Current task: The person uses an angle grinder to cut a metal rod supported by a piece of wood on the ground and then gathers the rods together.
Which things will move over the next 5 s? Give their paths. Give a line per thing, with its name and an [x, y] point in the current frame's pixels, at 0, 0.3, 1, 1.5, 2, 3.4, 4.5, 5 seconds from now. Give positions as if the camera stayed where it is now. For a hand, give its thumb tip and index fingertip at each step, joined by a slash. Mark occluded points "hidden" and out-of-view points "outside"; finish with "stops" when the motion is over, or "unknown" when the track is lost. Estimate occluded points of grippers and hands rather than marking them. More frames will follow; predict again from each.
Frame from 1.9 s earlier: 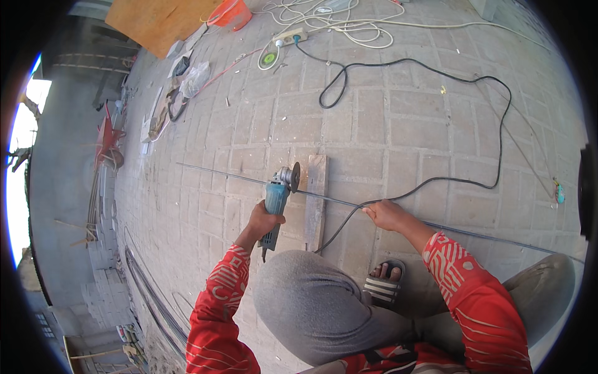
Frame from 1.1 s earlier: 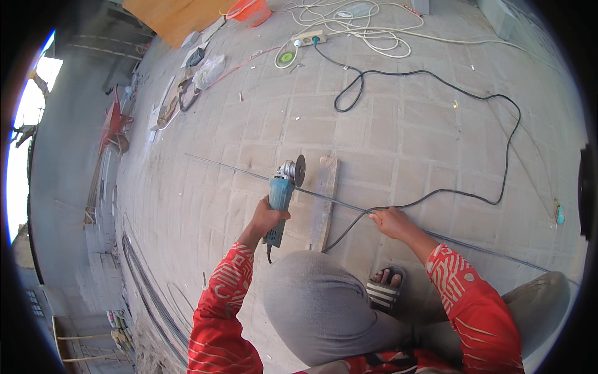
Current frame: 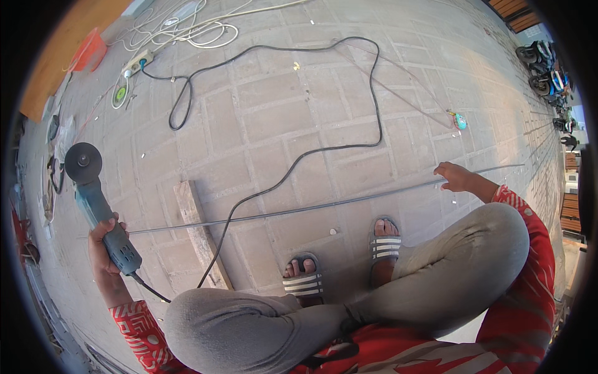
teal angle grinder: [99, 210] [95, 150] [98, 131] [70, 148] [81, 234] [163, 249] stops
long thin metal rod: [313, 208] [338, 201] [343, 197] [243, 206] [226, 216] [224, 216] [228, 215] [228, 214]
left hand: [108, 222]/[112, 216] [99, 145]/[104, 143] [104, 127]/[111, 127] [81, 142]/[89, 140] [97, 241]/[97, 232] [178, 267]/[167, 256] stops
right hand: [441, 190]/[434, 175] [451, 189]/[450, 178] [443, 179]/[443, 174] [339, 188]/[338, 183] [246, 219]/[248, 214] [248, 215]/[258, 212] stops

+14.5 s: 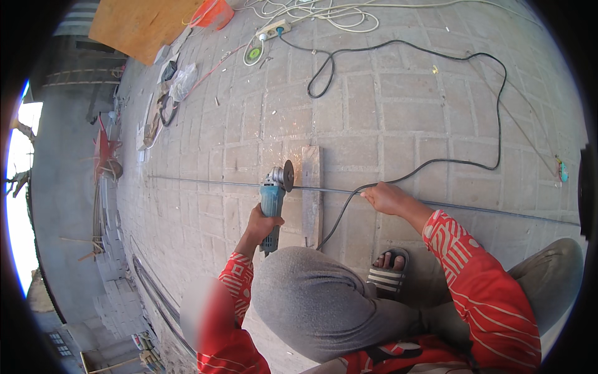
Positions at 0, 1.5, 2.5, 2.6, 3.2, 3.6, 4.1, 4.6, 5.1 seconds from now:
teal angle grinder: [272, 201] [274, 198] [271, 200] [258, 190] [221, 57] [285, 48] [255, 45] [189, 86] [250, 206]
long thin metal rod: [346, 192] [347, 192] [347, 193] [345, 195] [432, 207] [421, 210] [399, 191] [325, 182] [317, 183]
left hand: [281, 221]/[274, 210] [284, 217]/[277, 208] [280, 217]/[275, 209] [270, 208]/[264, 199] [235, 60]/[240, 63] [294, 48]/[293, 53] [277, 42]/[278, 48] [205, 85]/[211, 85] [262, 224]/[257, 213]
right hand: [362, 195]/[371, 200] [362, 196]/[372, 201] [362, 198]/[370, 201] [360, 202]/[369, 205] [544, 190]/[542, 180] [539, 234]/[542, 223] [520, 213]/[522, 213] [361, 193]/[368, 195] [356, 192]/[362, 191]

